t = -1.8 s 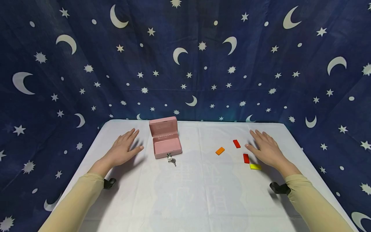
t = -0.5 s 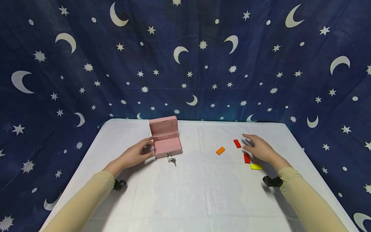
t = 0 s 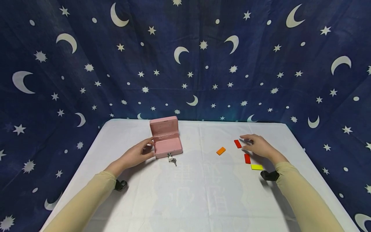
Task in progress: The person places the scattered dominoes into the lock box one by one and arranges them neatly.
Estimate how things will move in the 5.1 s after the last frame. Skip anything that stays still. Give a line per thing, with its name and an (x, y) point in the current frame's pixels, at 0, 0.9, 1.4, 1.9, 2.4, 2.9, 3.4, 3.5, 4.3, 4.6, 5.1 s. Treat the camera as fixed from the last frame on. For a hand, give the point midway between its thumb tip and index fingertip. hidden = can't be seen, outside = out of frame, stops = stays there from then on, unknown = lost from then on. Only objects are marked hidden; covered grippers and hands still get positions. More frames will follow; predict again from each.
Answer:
red domino: (238, 144) (238, 144) (238, 143) (237, 144) (238, 144) (237, 144) (237, 144) (237, 144) (234, 140) (230, 138) (219, 137)
right hand: (243, 143) (241, 144) (241, 144) (240, 145) (241, 145) (241, 145) (241, 145) (241, 145) (237, 141) (233, 140) (223, 139)

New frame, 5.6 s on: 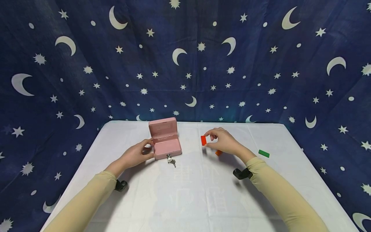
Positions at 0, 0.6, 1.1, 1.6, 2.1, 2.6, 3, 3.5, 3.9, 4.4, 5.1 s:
red domino: (203, 140) (187, 144) (176, 144) (167, 144) (161, 145) (158, 147) (156, 149) stops
right hand: (207, 141) (190, 146) (178, 145) (169, 144) (163, 145) (160, 148) (159, 149) (158, 150) (158, 150) (158, 150) (166, 146)

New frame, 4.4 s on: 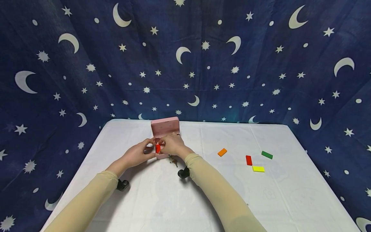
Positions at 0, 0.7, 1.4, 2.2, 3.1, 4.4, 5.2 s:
right hand: (160, 149) (168, 145) (194, 145) (226, 149) (259, 152) (271, 160) (266, 156)

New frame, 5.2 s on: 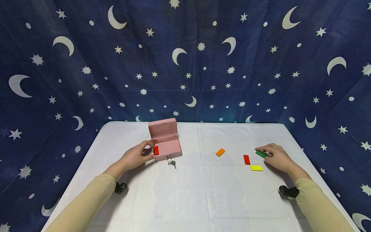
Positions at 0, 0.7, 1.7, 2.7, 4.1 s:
green domino: (261, 154) (259, 154) (259, 154) (259, 154) (245, 143)
right hand: (263, 155) (263, 155) (263, 155) (263, 155) (248, 144)

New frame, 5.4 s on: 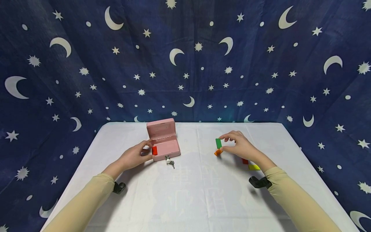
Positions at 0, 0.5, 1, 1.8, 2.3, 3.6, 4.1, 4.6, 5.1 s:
green domino: (219, 143) (208, 144) (199, 144) (188, 144) (182, 144) (165, 145) (162, 146) (160, 147) (159, 149)
right hand: (221, 144) (211, 145) (202, 145) (190, 145) (184, 144) (166, 146) (164, 147) (161, 147) (160, 149)

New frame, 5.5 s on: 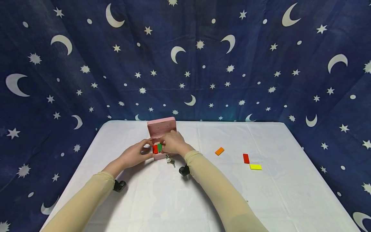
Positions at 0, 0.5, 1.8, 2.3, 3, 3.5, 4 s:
right hand: (162, 149) (162, 149) (161, 147) (167, 145) (189, 144) (211, 142) (228, 141)

